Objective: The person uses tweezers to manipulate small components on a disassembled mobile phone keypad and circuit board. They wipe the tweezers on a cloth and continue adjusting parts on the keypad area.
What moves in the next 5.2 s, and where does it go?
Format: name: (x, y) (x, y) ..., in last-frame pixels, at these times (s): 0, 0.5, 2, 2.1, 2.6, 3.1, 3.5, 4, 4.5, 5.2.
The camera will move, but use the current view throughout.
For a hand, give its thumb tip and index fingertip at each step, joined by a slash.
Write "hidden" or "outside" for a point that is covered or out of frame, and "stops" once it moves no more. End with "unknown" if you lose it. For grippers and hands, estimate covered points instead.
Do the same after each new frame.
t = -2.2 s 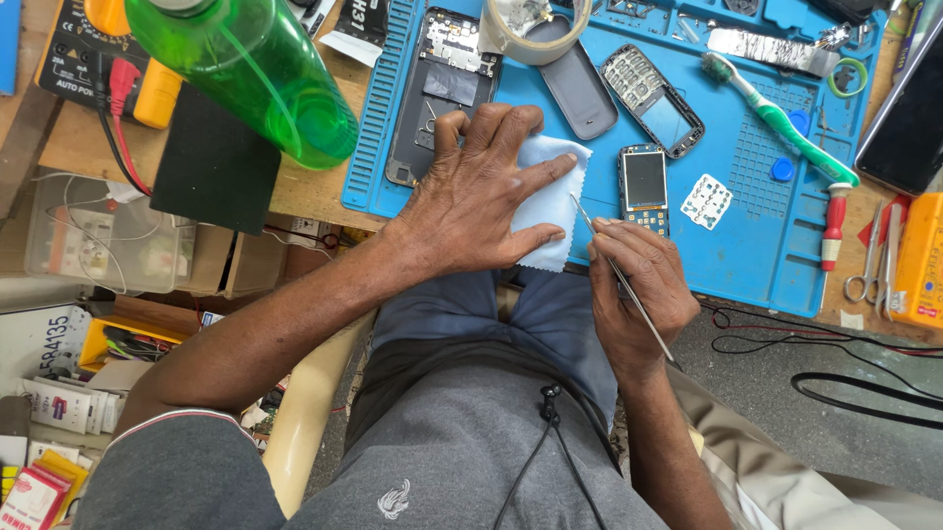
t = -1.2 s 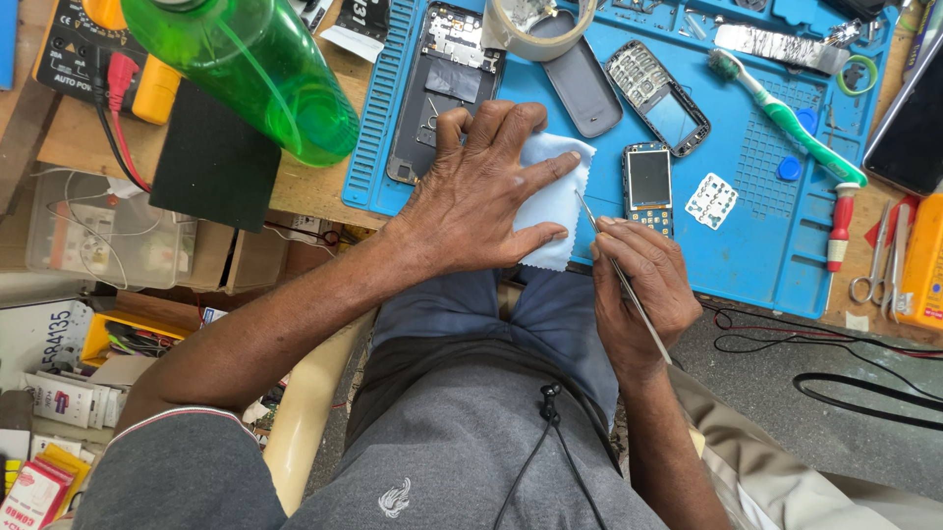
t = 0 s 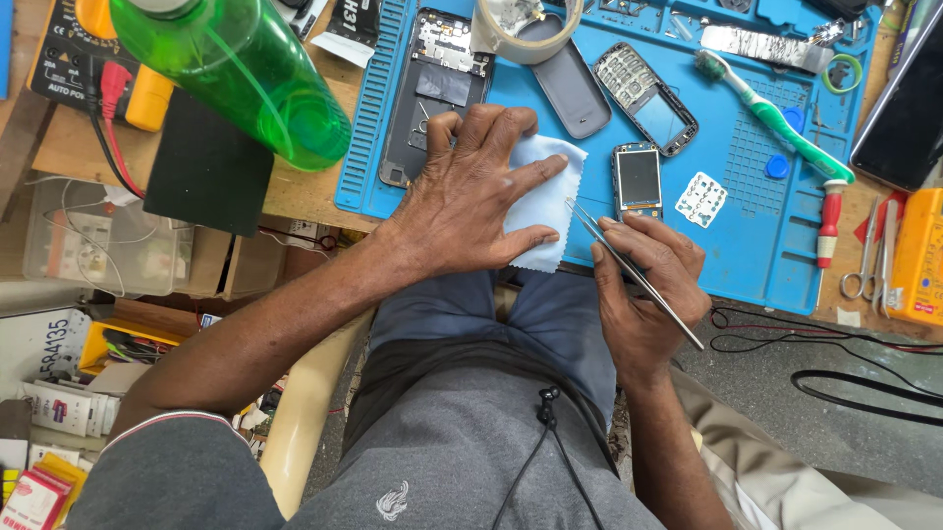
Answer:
metal tweezers: (637, 275) (644, 272) (754, 317) (756, 317) (750, 306) (747, 301) (745, 302) (743, 301) (747, 303) (754, 309)
phone circuit board with screen: (638, 197) (638, 197) (638, 197) (638, 197) (643, 218) stops
left hand: (552, 245)/(554, 159) (551, 244)/(552, 159) (603, 207)/(719, 166) (608, 206)/(716, 169) (610, 236)/(696, 187) (613, 236)/(672, 201) (612, 238)/(669, 206) (619, 239)/(669, 221) (617, 237)/(666, 220) (623, 239)/(681, 206)
right hand: (593, 243)/(608, 232) (596, 246)/(610, 224) (711, 279)/(735, 267) (713, 279)/(739, 267) (707, 268)/(727, 254) (705, 266)/(725, 252) (701, 267)/(723, 253) (701, 266)/(723, 252) (705, 268)/(728, 253) (710, 269)/(736, 255)

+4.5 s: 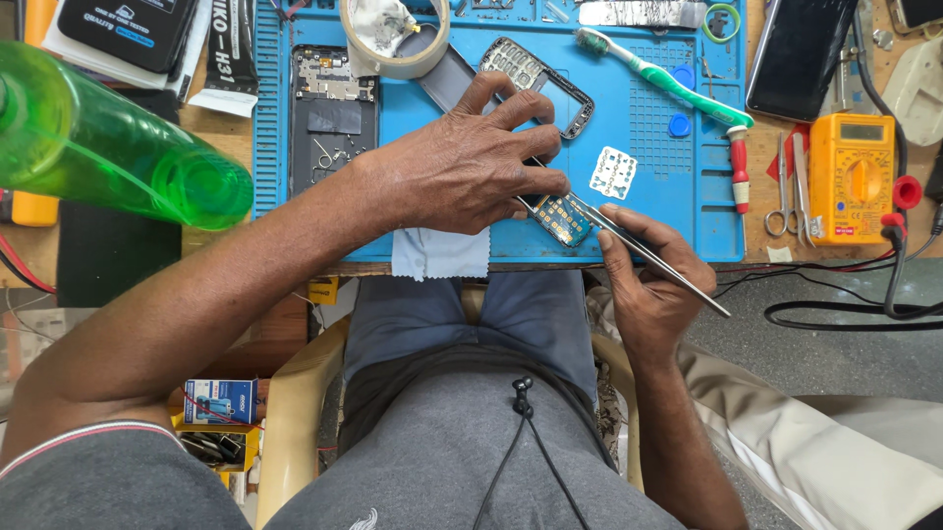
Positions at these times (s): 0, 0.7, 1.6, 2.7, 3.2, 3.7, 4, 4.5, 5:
left hand: (518, 222)/(555, 195) (522, 223)/(562, 179) (513, 226)/(553, 172) (511, 224)/(550, 176) stops

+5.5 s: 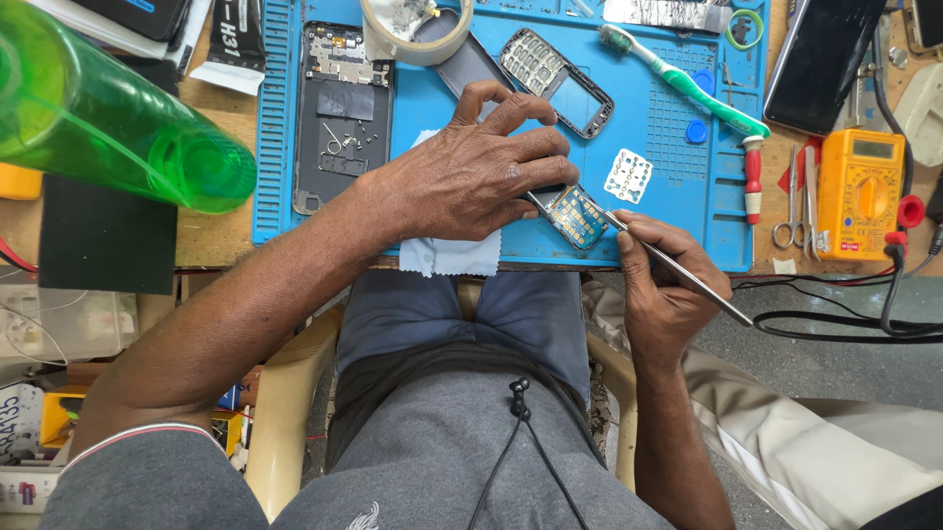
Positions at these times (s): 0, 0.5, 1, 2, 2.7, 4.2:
metal tweezers: (669, 261) (674, 268) (671, 269) (670, 269) (666, 267) (738, 252)
phone circuit board with screen: (561, 200) (561, 199) (560, 200) (561, 200) (559, 200) (596, 231)
left hand: (529, 222)/(571, 181) (529, 222)/(572, 180) (528, 221)/(571, 180) (530, 220)/(571, 180) (529, 219)/(573, 184) (528, 168)/(542, 147)
right hand: (624, 234)/(635, 225) (631, 238)/(642, 232) (628, 238)/(637, 233) (628, 239)/(638, 234) (625, 236)/(635, 231) (695, 226)/(719, 207)

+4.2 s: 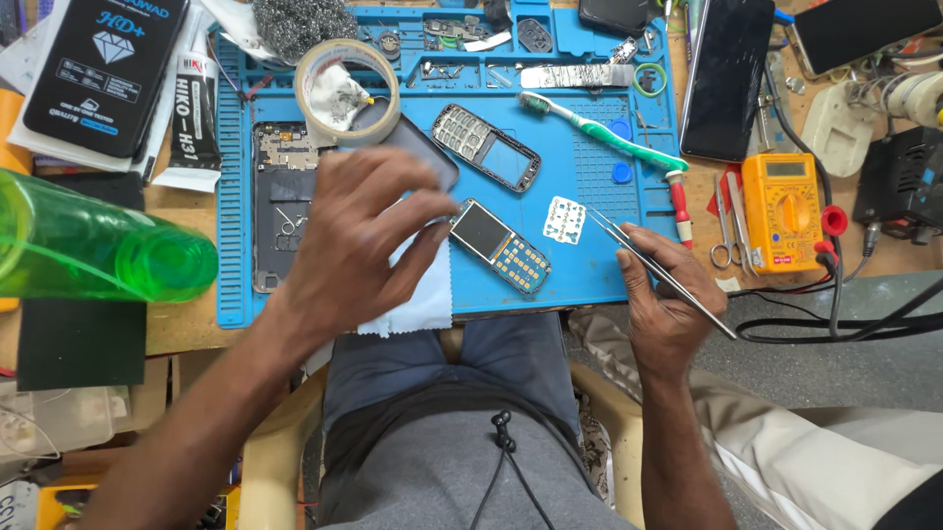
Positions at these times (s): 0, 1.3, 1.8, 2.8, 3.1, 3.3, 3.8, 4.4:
metal tweezers: (662, 272) (637, 271) (637, 273) (621, 279) (624, 279) (636, 283) (658, 277) (653, 288)
left hand: (443, 230)/(449, 211) (534, 256)/(541, 221) (528, 255)/(538, 226) (527, 258)/(538, 228) (524, 257)/(537, 230) (522, 256)/(533, 231) (538, 222)/(537, 226) (535, 205)/(541, 213)
right hand: (620, 254)/(636, 233) (596, 244)/(604, 232) (592, 250)/(601, 236) (585, 257)/(592, 245) (589, 256)/(595, 245) (595, 257)/(601, 248) (617, 256)/(632, 243) (613, 267)/(625, 257)

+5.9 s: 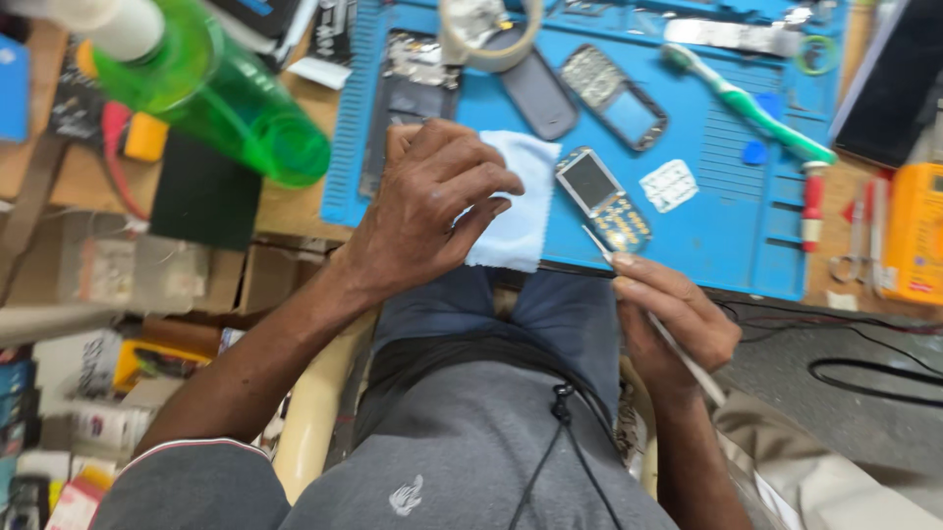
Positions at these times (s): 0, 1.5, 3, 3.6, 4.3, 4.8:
metal tweezers: (653, 315) (569, 337) (548, 296) (569, 278) (558, 306) (554, 314)
light blue cloth: (513, 202) (494, 201) (497, 207) (504, 199) (485, 207) (485, 207)
left hand: (506, 208)/(514, 191) (458, 277)/(504, 241) (449, 283)/(498, 246) (501, 216)/(520, 208) (430, 245)/(463, 224) (442, 270)/(469, 249)
right hand: (615, 279)/(625, 279) (534, 300)/(527, 289) (521, 299)/(528, 261) (538, 276)/(547, 243) (528, 300)/(544, 267) (528, 299)/(530, 278)

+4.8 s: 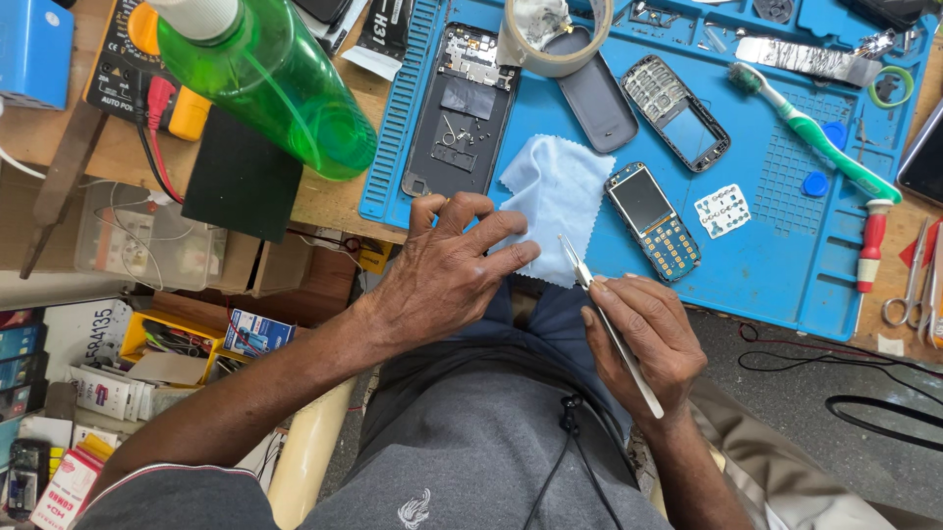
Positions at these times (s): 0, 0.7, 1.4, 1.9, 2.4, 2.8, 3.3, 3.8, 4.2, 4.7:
metal tweezers: (611, 327) (613, 323) (650, 319) (647, 324) (624, 321) (615, 321) (612, 319) (610, 319) (610, 317) (626, 324)
left hand: (500, 267)/(533, 249) (499, 270)/(506, 237) (553, 247)/(559, 231) (485, 267)/(543, 253) (511, 283)/(535, 241) (520, 273)/(516, 253) (507, 273)/(502, 248) (516, 271)/(513, 241) (516, 272)/(513, 243) (521, 270)/(521, 238)
right hand: (584, 307)/(593, 288) (586, 305)/(600, 285) (622, 297)/(639, 279) (615, 298)/(635, 280) (595, 300)/(609, 280) (586, 297)/(597, 279) (583, 297)/(591, 284) (582, 300)/(591, 286) (582, 299)/(593, 285) (596, 300)/(606, 288)

